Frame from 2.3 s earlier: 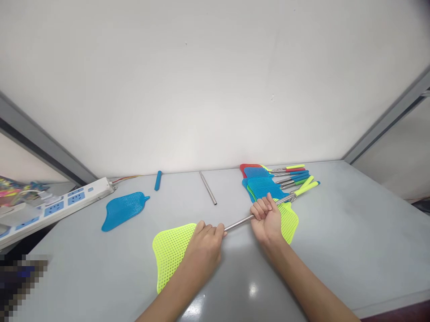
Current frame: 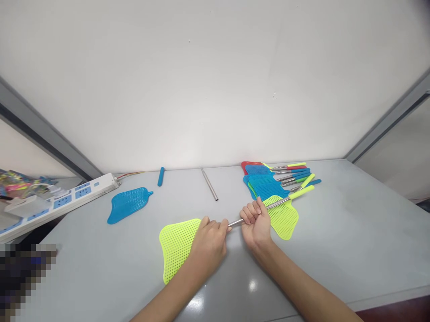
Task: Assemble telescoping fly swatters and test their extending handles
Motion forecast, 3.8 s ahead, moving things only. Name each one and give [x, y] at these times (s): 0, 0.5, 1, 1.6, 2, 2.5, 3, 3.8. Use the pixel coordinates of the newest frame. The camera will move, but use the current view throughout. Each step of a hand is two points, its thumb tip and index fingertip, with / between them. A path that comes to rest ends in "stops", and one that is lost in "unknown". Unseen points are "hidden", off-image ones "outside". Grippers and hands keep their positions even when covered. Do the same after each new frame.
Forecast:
right hand: [262, 196]/[259, 214] [260, 198]/[258, 215] [259, 192]/[261, 207] [266, 186]/[267, 200] [265, 190]/[271, 204] [267, 196]/[268, 213] [261, 199]/[264, 217] [257, 203]/[260, 221]

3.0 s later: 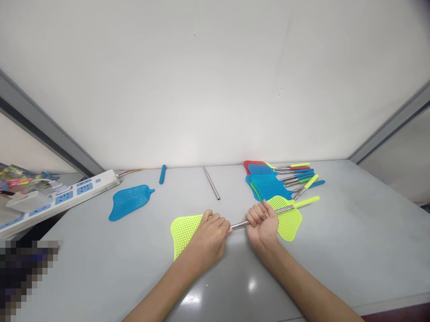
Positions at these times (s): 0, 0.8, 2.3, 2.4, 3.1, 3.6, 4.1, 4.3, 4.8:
neon yellow telescoping fly swatter: [234, 226] [236, 229] [239, 217] [242, 214] [236, 221] [235, 218] [232, 212] [232, 210] [231, 214]
left hand: [228, 229]/[226, 241] [232, 231]/[231, 243] [214, 205]/[211, 191] [211, 202]/[205, 190] [216, 208]/[219, 210] [213, 208]/[219, 206] [210, 203]/[216, 202] [208, 202]/[214, 200] [212, 204]/[218, 204]
right hand: [265, 200]/[267, 217] [260, 203]/[263, 221] [277, 193]/[276, 210] [279, 192]/[279, 209] [269, 200]/[271, 216] [273, 194]/[272, 212] [290, 188]/[288, 194] [294, 185]/[295, 191] [295, 188]/[293, 204]

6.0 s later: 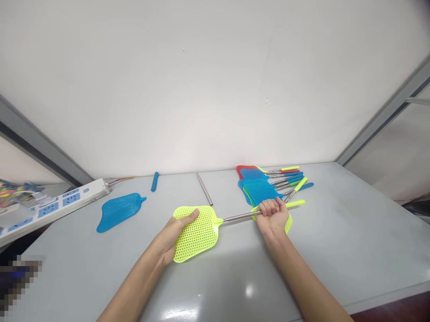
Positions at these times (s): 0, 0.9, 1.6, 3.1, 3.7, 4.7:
neon yellow telescoping fly swatter: [219, 222] [222, 222] [225, 223] [230, 224] [233, 226] [235, 227]
left hand: [201, 211]/[206, 212] [204, 212]/[209, 215] [206, 214]/[211, 217] [210, 217]/[215, 218] [213, 219]/[219, 221] [216, 220]/[222, 223]
right hand: [276, 198]/[278, 211] [275, 198]/[277, 212] [271, 199]/[274, 214] [269, 199]/[269, 215] [268, 200]/[269, 215] unknown

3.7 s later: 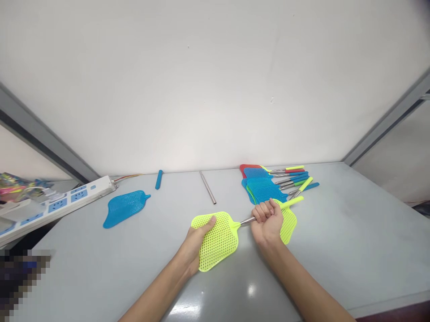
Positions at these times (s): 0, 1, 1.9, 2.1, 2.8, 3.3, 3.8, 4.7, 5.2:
neon yellow telescoping fly swatter: [236, 224] [238, 227] [240, 226] [241, 226] [245, 220] [269, 221] [311, 220] [291, 194] [286, 194]
neon yellow telescoping fly swatter: [288, 215] [288, 215] [288, 215] [288, 215] [288, 215] [288, 215] [288, 215] [287, 186] [281, 187]
left hand: [217, 218]/[222, 220] [220, 218]/[225, 222] [220, 219]/[222, 220] [222, 219]/[223, 219] [225, 223]/[230, 218] [251, 265]/[257, 244] [274, 234]/[270, 223] [260, 196]/[261, 189] [255, 189]/[257, 186]

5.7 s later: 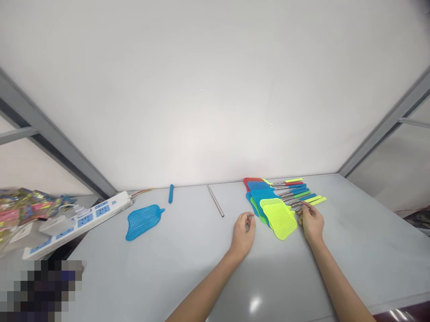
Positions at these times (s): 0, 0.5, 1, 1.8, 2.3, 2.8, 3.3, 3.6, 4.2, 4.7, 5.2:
blue fly swatter head: [144, 220] [144, 220] [153, 220] [200, 225] [193, 232] [188, 237] [186, 239] [186, 238] [186, 237] [185, 240] [185, 241]
telescoping metal rod: [216, 200] [216, 200] [216, 200] [225, 205] [230, 209] [226, 216] [225, 224] [227, 224] [237, 216] [230, 222] [231, 223]
left hand: [252, 219]/[256, 217] [197, 216]/[198, 210] [180, 219]/[171, 215] [212, 226]/[207, 211] [209, 224]/[212, 219] [207, 223]/[207, 223] [210, 224]/[212, 225] [213, 223]/[215, 228] [212, 231]/[208, 215] [205, 231]/[208, 225] [202, 236]/[210, 221]

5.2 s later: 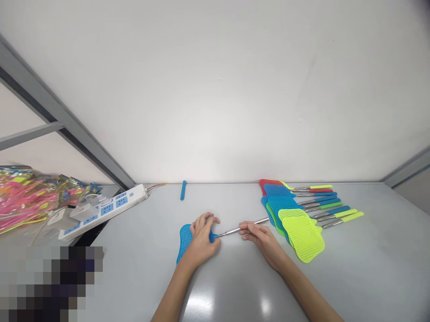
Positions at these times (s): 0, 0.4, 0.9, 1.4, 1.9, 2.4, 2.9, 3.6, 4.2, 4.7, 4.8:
blue fly swatter head: [195, 241] [200, 242] [205, 246] [207, 242] [209, 237] [210, 233] [211, 233] [214, 237] [223, 239] stops
telescoping metal rod: [243, 228] [244, 227] [245, 227] [248, 223] [253, 221] [259, 223] [260, 223] [263, 225] [267, 222] stops
left hand: [212, 240]/[221, 225] [202, 219]/[195, 215] [204, 219]/[199, 216] [201, 217]/[198, 216] [200, 217]/[197, 214] [204, 216]/[208, 217] [208, 216]/[212, 221] [217, 224]/[218, 223] [226, 228]/[225, 227] [224, 225]/[224, 223] [222, 224]/[225, 222]
right hand: [251, 224]/[242, 227] [252, 224]/[242, 227] [254, 223]/[245, 225] [256, 226]/[247, 218] [259, 225]/[251, 217] [266, 222]/[257, 213] [268, 220]/[259, 216] [261, 224]/[257, 220] [261, 223]/[255, 219] [262, 221]/[259, 212] [267, 219]/[270, 205]

